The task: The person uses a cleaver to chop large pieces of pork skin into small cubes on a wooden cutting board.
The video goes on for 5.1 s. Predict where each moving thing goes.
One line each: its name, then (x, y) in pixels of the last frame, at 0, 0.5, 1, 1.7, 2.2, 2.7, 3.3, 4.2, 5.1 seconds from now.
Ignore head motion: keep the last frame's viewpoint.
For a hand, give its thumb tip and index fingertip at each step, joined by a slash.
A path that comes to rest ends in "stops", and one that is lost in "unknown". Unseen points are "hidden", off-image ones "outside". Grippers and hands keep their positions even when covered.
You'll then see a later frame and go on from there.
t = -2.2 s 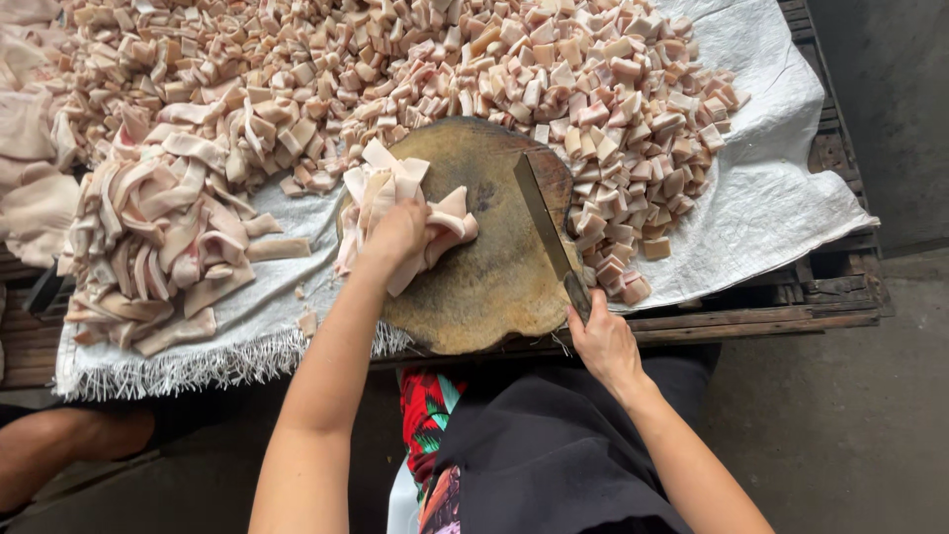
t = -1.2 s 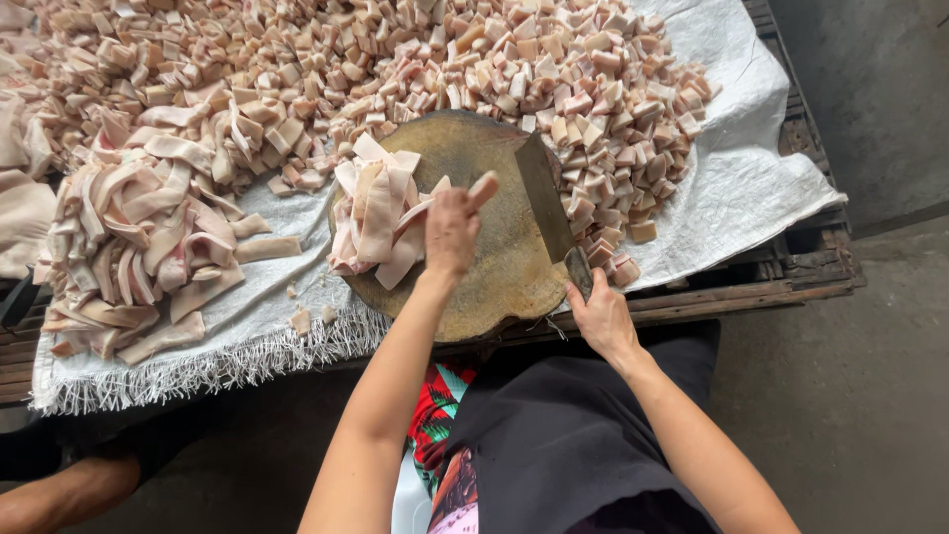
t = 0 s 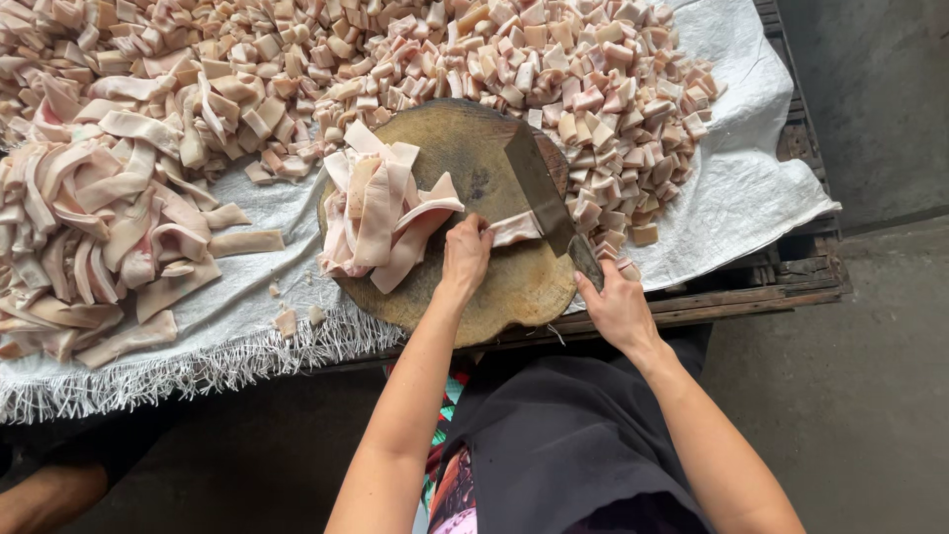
steel cleaver: (546, 200) (525, 218) (539, 140) (561, 189) (598, 202) (558, 248) (528, 187) (589, 220) (596, 215)
short pale pork skin strip: (512, 230) (511, 226) (510, 229) (491, 234) (531, 271) (531, 271) (531, 271) (524, 254) hidden
left hand: (490, 231)/(483, 225) (491, 226)/(484, 221) (493, 230)/(490, 225) (492, 230)/(488, 218) (565, 210)/(557, 198) (526, 217)/(521, 210) (525, 224)/(521, 215) (526, 249)/(526, 234) (564, 81)/(547, 54)
right hand: (577, 274)/(589, 270) (549, 285)/(570, 278) (575, 272)/(590, 254) (584, 285)/(592, 277) (612, 288)/(627, 272) (586, 318)/(603, 307) (557, 263)/(575, 263) (601, 298)/(611, 300) (602, 297)/(613, 305)

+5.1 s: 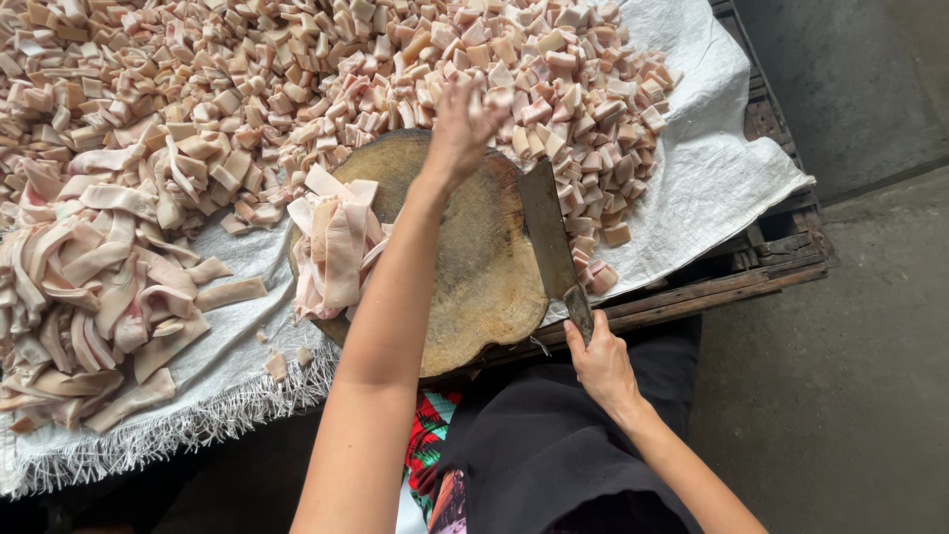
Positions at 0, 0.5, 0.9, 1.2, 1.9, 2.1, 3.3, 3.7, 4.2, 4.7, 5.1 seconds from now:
steel cleaver: (552, 240) (547, 243) (508, 269) (525, 251) (542, 241) (513, 196) (497, 210) (485, 235) (479, 215) (493, 183) (485, 221)
long pale pork skin strip: hidden hidden (345, 238) (357, 195) (483, 264) (475, 268) (469, 274) (471, 273) (482, 265) stops
left hand: (502, 114)/(483, 89) (395, 271)/(377, 252) (376, 256)/(372, 267) (376, 216)/(370, 223) (453, 282)/(442, 276) (434, 283)/(429, 275) (447, 280)/(441, 273) (448, 278)/(441, 273) (461, 271)/(454, 266) (468, 267)/(463, 262) (469, 267)/(469, 258)
right hand: (566, 322)/(580, 328) (566, 319)/(579, 309) (549, 343)/(566, 315) (551, 326)/(570, 313) (562, 321)/(575, 313) (548, 305)/(562, 287) (535, 296)/(546, 282) (520, 305)/(539, 298) (516, 302)/(534, 288) (527, 301)/(544, 292) (527, 305)/(539, 295)

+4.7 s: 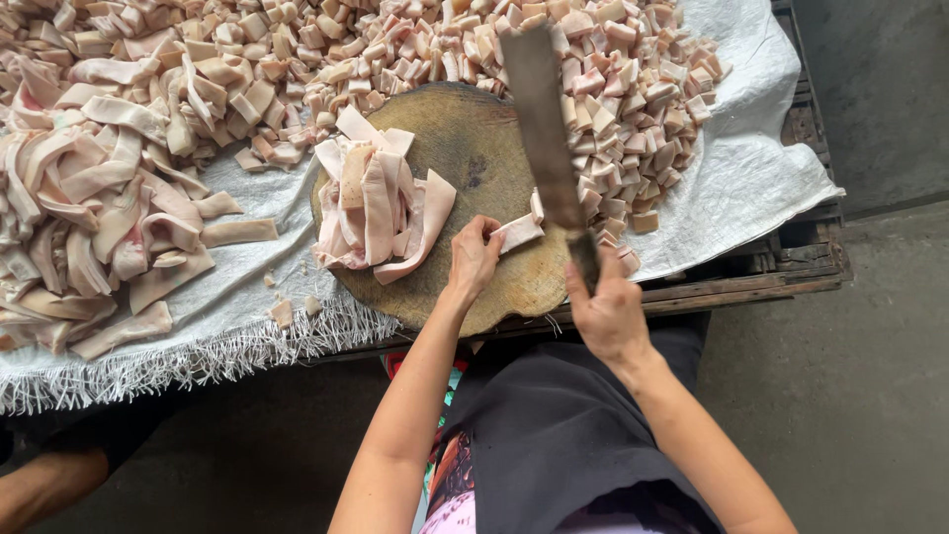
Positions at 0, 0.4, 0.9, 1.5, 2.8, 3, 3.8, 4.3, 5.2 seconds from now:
steel cleaver: (549, 145) (533, 185) (515, 206) (527, 259) (535, 243) (563, 228) (550, 118) (548, 133) (584, 188)
red-streaked pork skin strip: (430, 224) (430, 224) (430, 224) (443, 218) (467, 271) stops
narrow pork skin strip: hidden hidden hidden hidden (431, 209) (475, 196) (518, 204) (515, 209) (514, 202)
left hand: (500, 232)/(495, 228) (501, 233)/(501, 224) (501, 236)/(497, 227) (439, 240)/(442, 228) (423, 232)/(417, 236) (459, 211)/(469, 217) (495, 220)/(486, 214) (497, 217)/(496, 211) (511, 251)/(499, 240)
right hand: (568, 271)/(583, 265) (567, 275)/(578, 267) (548, 281)/(561, 278) (567, 336)/(580, 332) (574, 320)/(586, 309) (590, 306)/(603, 295) (574, 242)/(590, 235) (574, 237)/(587, 227) (605, 284)/(616, 272)

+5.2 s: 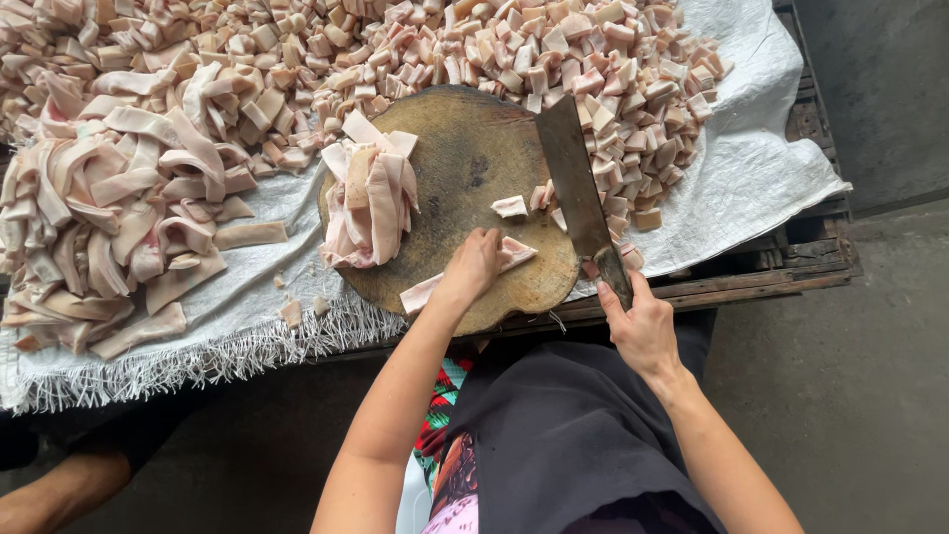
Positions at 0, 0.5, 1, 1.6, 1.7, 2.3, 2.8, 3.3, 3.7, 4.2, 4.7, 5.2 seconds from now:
steel cleaver: (575, 190) (542, 237) (616, 145) (569, 200) (598, 170) (555, 189) (521, 195) (506, 146) (521, 201) (509, 216) (520, 130) (525, 141)
red-streaked pork skin strip: (467, 274) (477, 268) (485, 258) (459, 251) (471, 247) (477, 234) (468, 240) (474, 238) (462, 246) (481, 240) stops
left hand: (508, 255)/(496, 244) (439, 279)/(423, 261) (451, 280)/(439, 278) (415, 276)/(414, 266) (432, 272)/(429, 259) (428, 248)/(425, 236) (424, 256)/(421, 247) (433, 256)/(428, 246) (429, 255)/(427, 246) (451, 255)/(443, 249) (458, 247)/(455, 241) (463, 245)/(460, 237)
right hand: (600, 284)/(611, 272) (585, 303)/(601, 286) (628, 227)/(646, 223) (608, 262)/(626, 257) (621, 240)/(637, 244) (584, 269)/(598, 255) (557, 270)/(577, 256) (542, 257)/(555, 257) (559, 277)/(571, 281) (534, 280)/(558, 261) (551, 260)/(567, 255) (559, 254)/(574, 243)

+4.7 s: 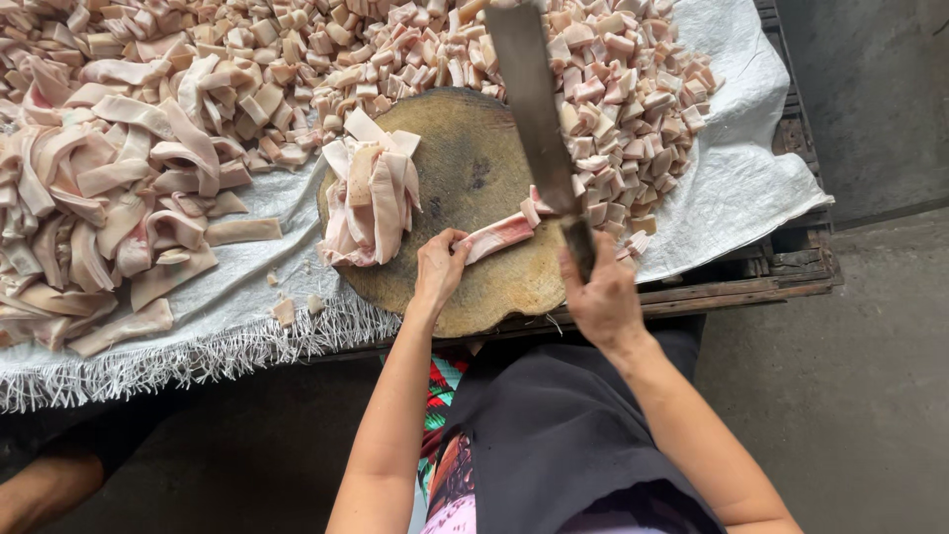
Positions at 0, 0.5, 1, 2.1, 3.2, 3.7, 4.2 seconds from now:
steel cleaver: (540, 126) (546, 138) (526, 194) (499, 222) (601, 162) (612, 132) (561, 209)
handful of pork skin cubes: hidden hidden (550, 199) (550, 199) (562, 144) outside hidden
left hand: (467, 242)/(464, 235) (472, 240)/(468, 231) (477, 238)/(472, 233) (478, 230)/(473, 219) (570, 168)/(559, 135) (467, 32)/(476, 5) (405, 194)/(373, 170)
right hand: (564, 256)/(579, 253) (573, 251)/(587, 241) (558, 271)/(572, 270) (529, 289)/(550, 285) (612, 237)/(609, 250) (619, 229)/(624, 233) (585, 286)/(602, 283)

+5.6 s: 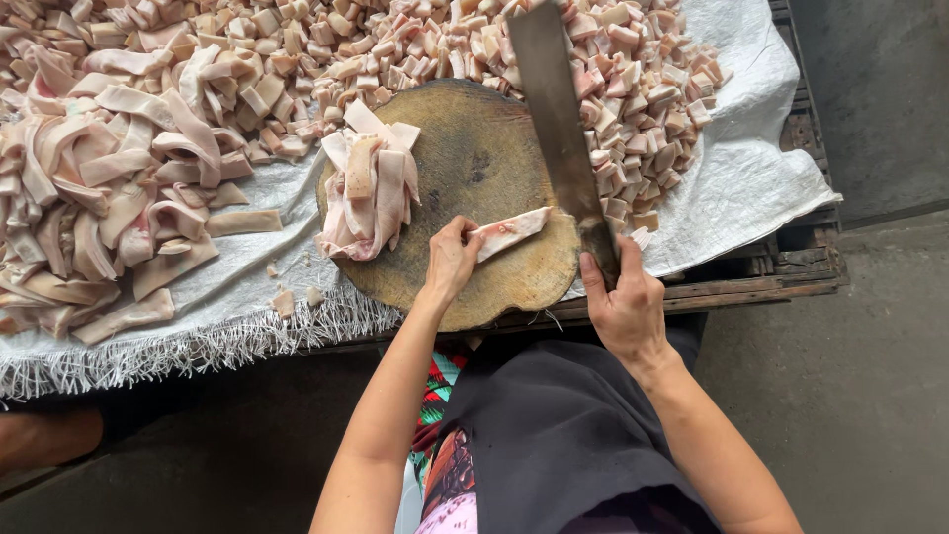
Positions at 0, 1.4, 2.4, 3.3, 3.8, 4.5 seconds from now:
steel cleaver: (560, 131) (586, 121) (528, 180) (529, 199) (551, 120) (537, 165)
left hand: (480, 235)/(472, 228) (482, 233)/(474, 230) (489, 230)/(485, 229) (489, 223)/(483, 223) (509, 242)/(496, 215) (503, 238)/(496, 215)
right hand: (588, 262)/(605, 244) (599, 241)/(615, 231) (557, 269)/(575, 264) (562, 280)/(574, 273) (578, 256)/(595, 239) (560, 260)/(566, 260)

